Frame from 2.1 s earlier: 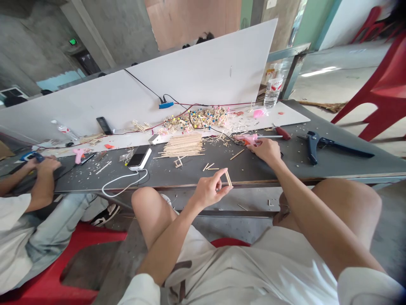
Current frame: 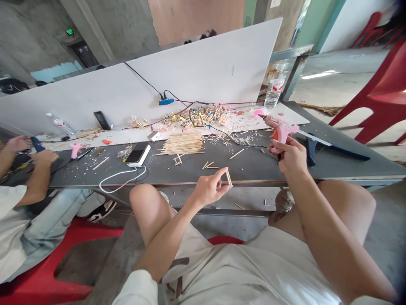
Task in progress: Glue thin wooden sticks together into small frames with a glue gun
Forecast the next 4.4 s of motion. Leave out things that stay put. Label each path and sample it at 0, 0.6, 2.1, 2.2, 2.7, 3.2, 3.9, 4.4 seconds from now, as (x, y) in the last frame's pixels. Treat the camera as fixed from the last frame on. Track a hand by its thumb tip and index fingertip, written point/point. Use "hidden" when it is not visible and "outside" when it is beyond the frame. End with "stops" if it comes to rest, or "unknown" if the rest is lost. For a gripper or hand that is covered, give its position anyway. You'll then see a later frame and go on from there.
pink glue gun: (282, 129) (258, 148) (238, 165) (239, 164) (239, 164) (239, 164) (240, 164) (247, 159)
small wooden stick frame: (226, 178) (228, 179) (225, 177) (225, 177) (226, 177) (227, 177) (226, 177) (219, 171)
left hand: (231, 186)/(227, 169) (231, 187)/(231, 172) (230, 183)/(225, 170) (230, 183)/(225, 171) (231, 183)/(227, 170) (230, 184)/(227, 170) (228, 183)/(226, 171) (225, 177)/(220, 164)
right hand: (272, 142)/(278, 138) (246, 157)/(247, 153) (226, 171)/(231, 173) (226, 171)/(231, 174) (228, 171)/(232, 174) (228, 171)/(234, 173) (228, 171)/(234, 177) (234, 166)/(235, 169)

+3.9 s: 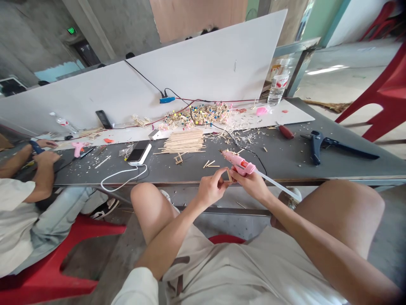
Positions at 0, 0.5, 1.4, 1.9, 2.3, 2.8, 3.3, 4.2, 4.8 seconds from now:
pink glue gun: (241, 164) (249, 159) (255, 168) stops
small wooden stick frame: (227, 176) (220, 170) (213, 166) (213, 166) (213, 166) (214, 166) (214, 167) stops
left hand: (229, 182)/(227, 170) (226, 177)/(221, 163) (219, 173)/(213, 159) (220, 174)/(213, 159) (220, 174)/(214, 159) (220, 175)/(214, 159) (221, 176)/(215, 160) stops
right hand: (229, 171)/(235, 176) (235, 165)/(236, 168) (243, 178)/(241, 176) (243, 178)/(243, 176) (243, 178)/(244, 177) (244, 178)/(247, 178) (243, 177)/(251, 178) (245, 178)/(247, 177) (245, 177)/(251, 176)

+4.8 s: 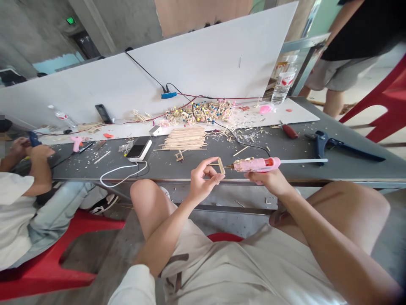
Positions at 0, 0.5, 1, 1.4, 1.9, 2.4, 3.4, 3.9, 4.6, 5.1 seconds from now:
pink glue gun: (258, 165) (259, 165) (259, 164) (259, 163) (260, 163) (260, 163) (261, 161) (261, 161) (293, 142) (286, 136)
right hand: (247, 176)/(254, 175) (248, 175)/(257, 176) (247, 175)/(257, 176) (246, 174)/(258, 175) (248, 174)/(258, 175) (247, 174)/(258, 173) (249, 173)/(259, 174) (249, 172)/(258, 173) (273, 149)/(279, 147) (273, 148)/(276, 145)

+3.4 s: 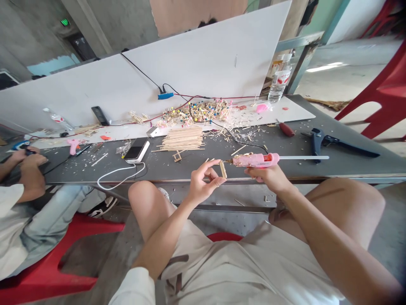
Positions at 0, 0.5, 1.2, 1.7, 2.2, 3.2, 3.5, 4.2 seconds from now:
pink glue gun: (258, 160) (258, 160) (289, 140) (282, 135) (262, 132) (252, 143) stops
small wooden stick frame: (220, 169) (220, 170) (220, 169) (212, 164) (209, 162) stops
short wooden stick: hidden hidden hidden hidden hidden hidden (217, 164) (227, 169)
left hand: (226, 180)/(221, 161) (226, 181)/(221, 161) (226, 178)/(222, 161) (220, 169)/(213, 156) (216, 165)/(209, 154) stops
right hand: (246, 172)/(256, 173) (247, 172)/(255, 172) (269, 148)/(276, 146) (270, 146)/(273, 144) (259, 145)/(259, 144) (266, 143)/(263, 141) (225, 166)/(217, 165) (230, 167)/(226, 163)

